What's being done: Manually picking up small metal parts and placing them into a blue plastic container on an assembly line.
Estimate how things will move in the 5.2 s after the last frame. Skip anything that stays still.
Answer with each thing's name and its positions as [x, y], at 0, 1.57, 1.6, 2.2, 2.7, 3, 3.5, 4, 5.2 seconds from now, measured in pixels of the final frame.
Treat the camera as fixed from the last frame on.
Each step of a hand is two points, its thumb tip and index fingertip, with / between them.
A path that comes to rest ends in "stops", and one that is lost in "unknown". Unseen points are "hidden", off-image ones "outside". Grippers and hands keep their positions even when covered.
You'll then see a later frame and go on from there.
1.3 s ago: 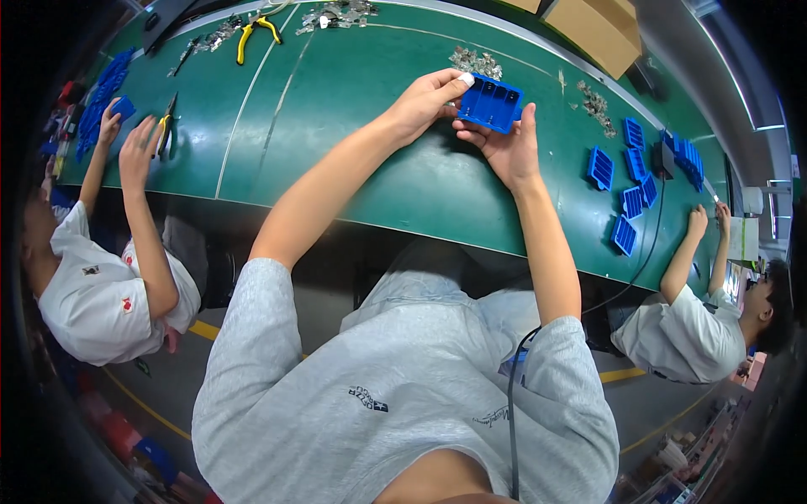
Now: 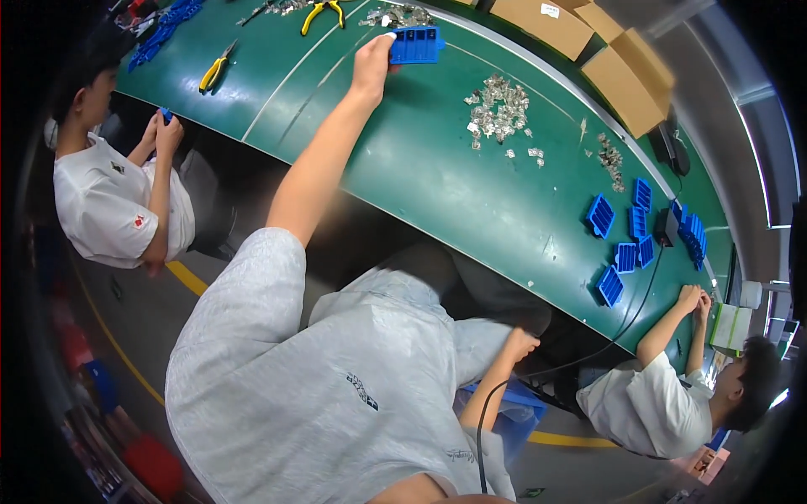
blue plastic slotted container: [414, 45] [341, 35] stops
blue plastic slotted container: [600, 215] [605, 214] [606, 213] [597, 179] [545, 124] [532, 123] [516, 122] [510, 120] [496, 126]
left hand: [393, 35]/[401, 48] [387, 51]/[394, 47] [399, 52]/[406, 49] [465, 101]/[470, 94] [467, 112]/[473, 104] [468, 113]/[474, 105] [472, 95]/[476, 93] [487, 105]/[492, 106] [477, 103]/[483, 95]
right hand: [522, 317]/[536, 339] [602, 214]/[626, 233] [598, 210]/[625, 230] [596, 181]/[599, 181] [561, 124]/[546, 124] [548, 122]/[532, 122] [522, 122]/[507, 123] [520, 119]/[505, 114] [509, 122]/[492, 121]

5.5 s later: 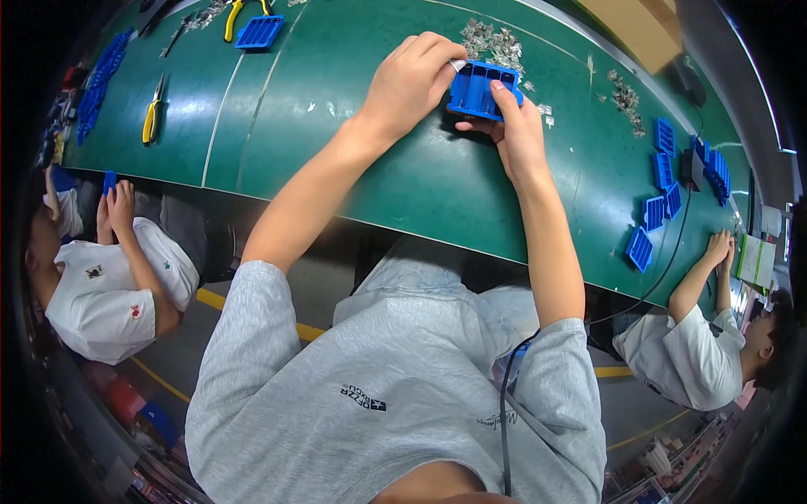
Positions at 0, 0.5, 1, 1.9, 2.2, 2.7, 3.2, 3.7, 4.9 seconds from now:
blue plastic slotted container: [484, 91] [480, 88] [482, 87] [495, 77] [505, 77] [509, 75] [479, 86] [477, 88] [612, 107]
small metal contact plate: hidden hidden hidden hidden [451, 36] [470, 57] [473, 59] [472, 65] hidden
left hand: [454, 66]/[459, 54] [465, 56]/[474, 61] [466, 60]/[478, 61] outside [436, 34]/[435, 26] [464, 59]/[470, 53] [462, 53]/[466, 45] [464, 63]/[469, 54] [487, 61]/[498, 54]
right hand: [498, 81]/[476, 80] [491, 82]/[478, 72] [478, 95]/[488, 71] [517, 72]/[497, 66] [531, 72]/[501, 63] [535, 73]/[506, 62] [508, 76]/[477, 72] [503, 79]/[471, 75] [634, 117]/[615, 94]

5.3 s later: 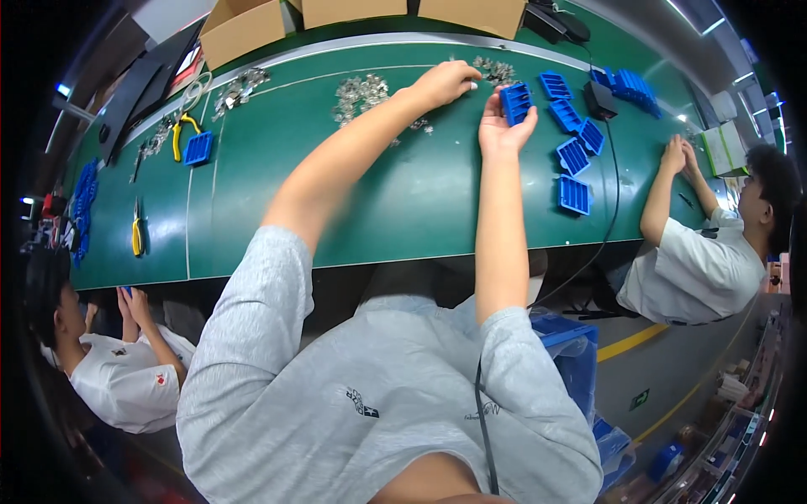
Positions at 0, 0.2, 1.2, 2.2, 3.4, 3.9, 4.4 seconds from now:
blue plastic slotted container: [516, 103] [514, 102] [382, 109] [344, 128] [353, 135] [355, 132] [195, 149]
left hand: [474, 84]/[479, 77] [473, 83]/[476, 79] [366, 111]/[371, 106] [361, 106]/[362, 96] [375, 111]/[379, 102] [375, 110]/[381, 102] [199, 150]/[200, 159]
right hand: [539, 108]/[513, 87] [531, 108]/[505, 87] [405, 94]/[397, 99] [402, 97]/[370, 106] [396, 104]/[383, 116] [397, 103]/[382, 112] [441, 89]/[432, 88]

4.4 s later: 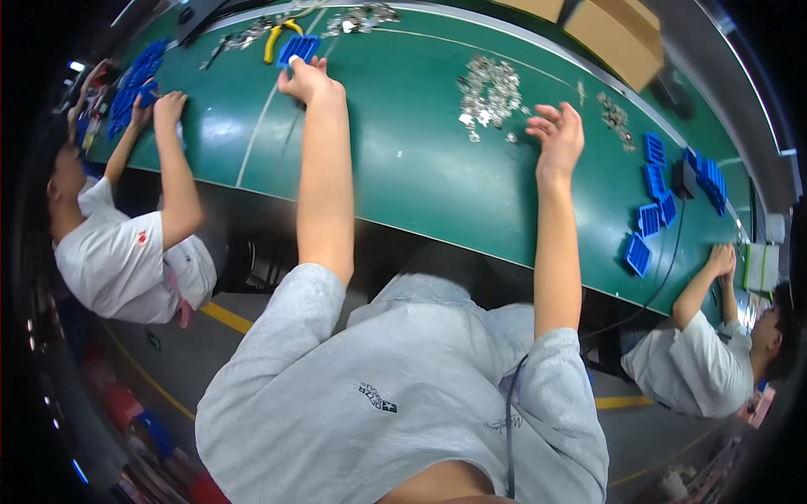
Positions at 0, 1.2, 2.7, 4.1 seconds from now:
blue plastic slotted container: [299, 52] [236, 89] stops
blue plastic slotted container: [638, 255] [589, 163] [535, 103] [503, 113]
left hand: [297, 57]/[291, 67] [457, 66]/[462, 63] [501, 100]/[508, 91] [503, 97]/[508, 89]
right hand: [571, 109]/[559, 103] [588, 170]/[594, 161] [544, 101]/[523, 96] [510, 111]/[492, 107]

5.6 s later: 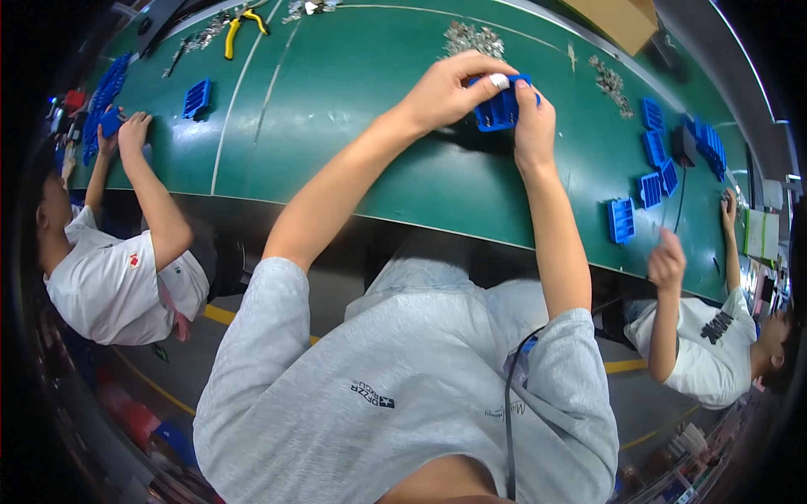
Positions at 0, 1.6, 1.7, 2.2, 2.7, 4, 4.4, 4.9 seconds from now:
blue plastic slotted container: [499, 102] [505, 90] [506, 87] [501, 85] [497, 90] [476, 102] [478, 109] [600, 99]
small metal contact plate: hidden hidden [361, 13] [471, 77] [455, 58] hidden hidden hidden
left hand: [504, 84]/[514, 76] [323, 10]/[319, 7] [362, 21]/[359, 14] [467, 85]/[473, 74] [448, 65]/[449, 58] [465, 89]/[465, 82] [468, 93]/[469, 87] [437, 67]/[447, 61]
right hand: [522, 80]/[501, 81] [526, 77]/[498, 77] [527, 77]/[494, 76] [525, 74]/[499, 72] [518, 77]/[492, 73] [484, 88]/[478, 80] [474, 90]/[471, 96] [622, 101]/[599, 85]

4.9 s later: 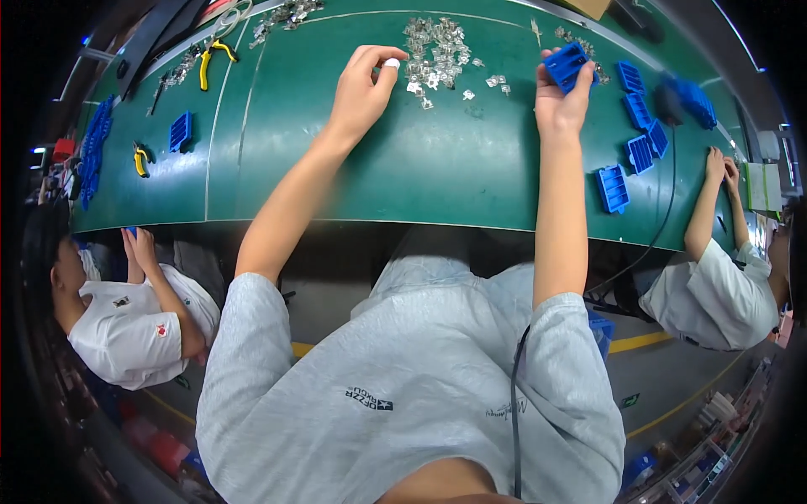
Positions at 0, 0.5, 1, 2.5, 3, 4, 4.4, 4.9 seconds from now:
blue plastic slotted container: [569, 67] [569, 88] [561, 80] [596, 80] [581, 70] [485, 60] [475, 65] [476, 65]
left hand: [396, 64]/[405, 57] [525, 17]/[528, 12] [556, 33]/[553, 28] [518, 37]/[517, 30] [455, 110]/[465, 92] [437, 67]/[436, 59] [423, 60]/[425, 51] [430, 69]/[432, 59]
right hand: [591, 65]/[565, 53] [591, 83]/[568, 75] [587, 74]/[560, 65] [611, 81]/[596, 61] [597, 72]/[581, 53] [508, 45]/[468, 42] [492, 48]/[454, 50] [493, 48]/[461, 47]

